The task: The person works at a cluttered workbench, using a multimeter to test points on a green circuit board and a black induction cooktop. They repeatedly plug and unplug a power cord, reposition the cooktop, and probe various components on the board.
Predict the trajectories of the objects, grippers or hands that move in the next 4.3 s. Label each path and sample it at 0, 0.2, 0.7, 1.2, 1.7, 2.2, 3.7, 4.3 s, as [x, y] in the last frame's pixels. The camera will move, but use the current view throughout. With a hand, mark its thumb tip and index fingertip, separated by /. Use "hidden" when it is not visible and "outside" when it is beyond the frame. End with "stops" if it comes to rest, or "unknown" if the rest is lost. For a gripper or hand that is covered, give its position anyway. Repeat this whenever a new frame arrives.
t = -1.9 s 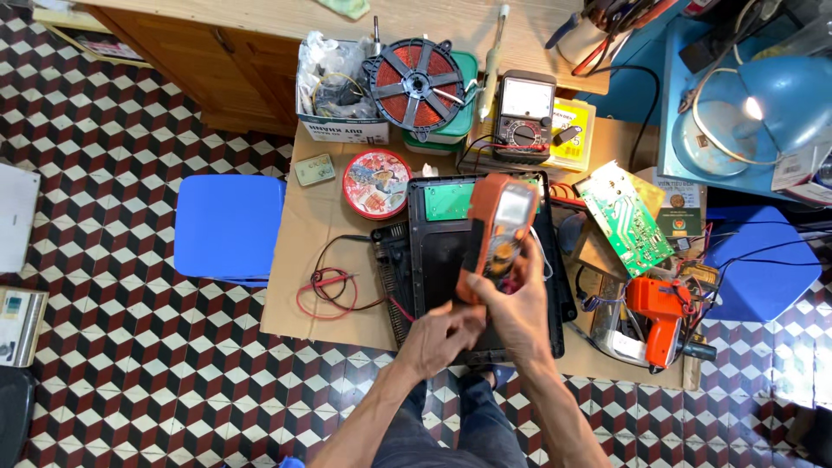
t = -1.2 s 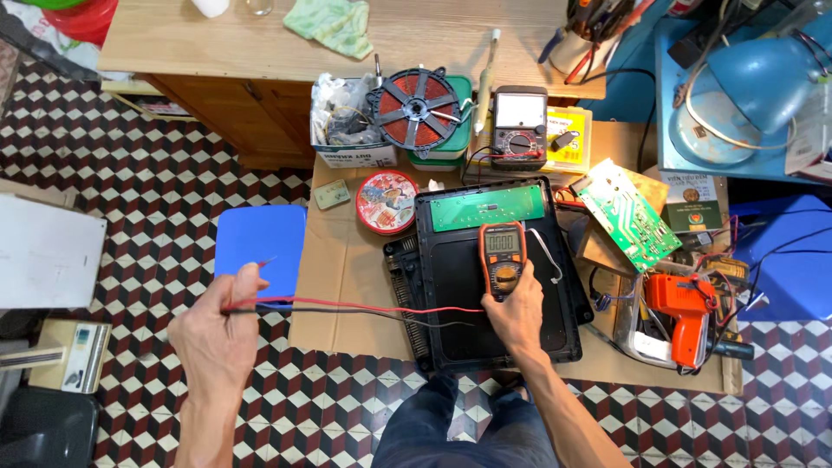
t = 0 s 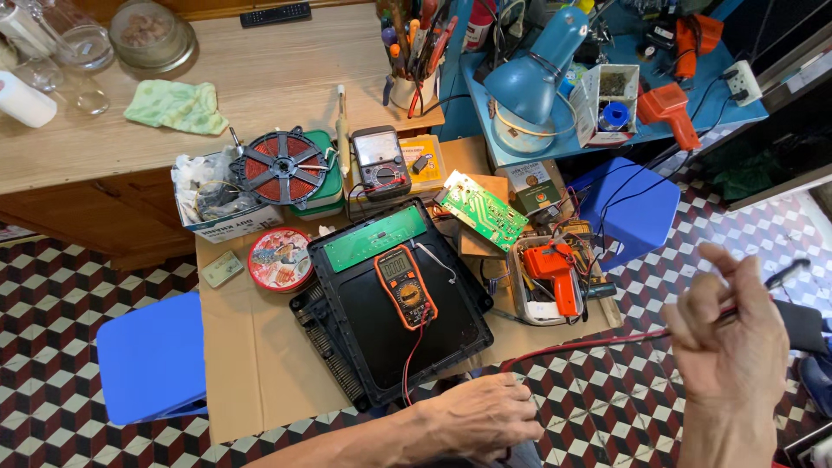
red test probe with lead: [734, 312] [678, 273] [515, 254] [607, 245] [605, 217] [592, 202] [520, 177] [519, 178]
black test probe with lead: [772, 282] [632, 281] [476, 261] [497, 257] [434, 245] [431, 245] [466, 217] [467, 217]
left hand: [513, 439]/[533, 428] [549, 391]/[564, 351] [509, 260]/[517, 257] [541, 251]/[496, 223] [445, 222]/[431, 201] [460, 212]/[446, 199] [486, 192]/[479, 189] [486, 194]/[480, 191]
right hand: [735, 258]/[687, 256] [626, 303]/[605, 319] [552, 310]/[545, 294] [592, 246]/[592, 223] [608, 226]/[590, 220] [593, 215]/[588, 203] [521, 183]/[517, 180] [520, 184]/[518, 181]

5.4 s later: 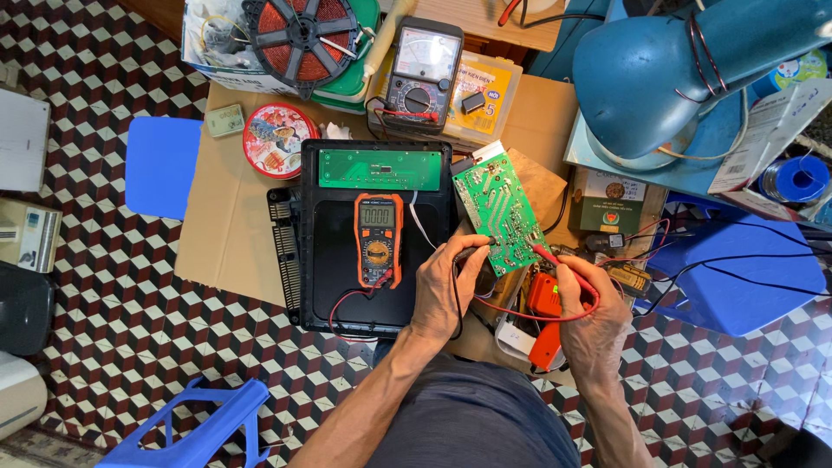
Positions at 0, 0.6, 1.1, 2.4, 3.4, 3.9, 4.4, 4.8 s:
red test probe with lead: [556, 264] [552, 275] [551, 275] [531, 273] [537, 239] [534, 201] stops
right hand: [564, 270]/[564, 259] [561, 285]/[561, 274] [559, 286]/[559, 275] [538, 283]/[541, 270] [539, 251]/[543, 237] [541, 205]/[543, 198] stops

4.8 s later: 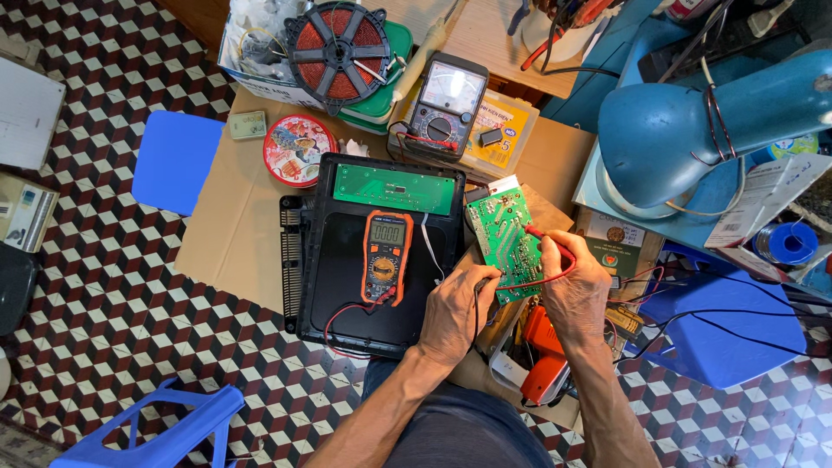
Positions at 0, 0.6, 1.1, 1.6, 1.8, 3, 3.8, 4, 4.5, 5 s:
red test probe with lead: [542, 237] [544, 234] [543, 232] [533, 228] [532, 225] [528, 221] [538, 219] stops
black test probe with lead: [484, 282] [484, 283] [482, 283] [479, 289] [480, 291] [472, 290] [469, 230] stops
left hand: [495, 282]/[493, 274] [495, 283]/[494, 276] [495, 283]/[493, 277] [490, 288]/[487, 281] [492, 290]/[489, 283] [484, 290]/[481, 281] [486, 228]/[482, 222] stops
right hand: [546, 241]/[549, 235] [548, 238]/[551, 233] [546, 233]/[548, 230] [534, 223]/[540, 224] [529, 219]/[538, 221] [527, 213]/[537, 221] [539, 215]/[547, 217] [538, 214]/[545, 217] stops

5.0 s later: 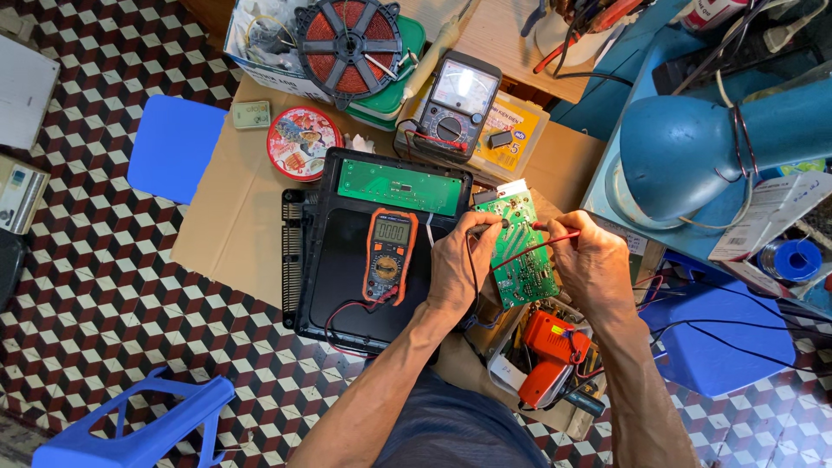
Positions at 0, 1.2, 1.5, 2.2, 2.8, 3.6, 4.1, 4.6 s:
black test probe with lead: [482, 229] [493, 223] [494, 223] [498, 222] [501, 219] [494, 218] [490, 222] [493, 226]

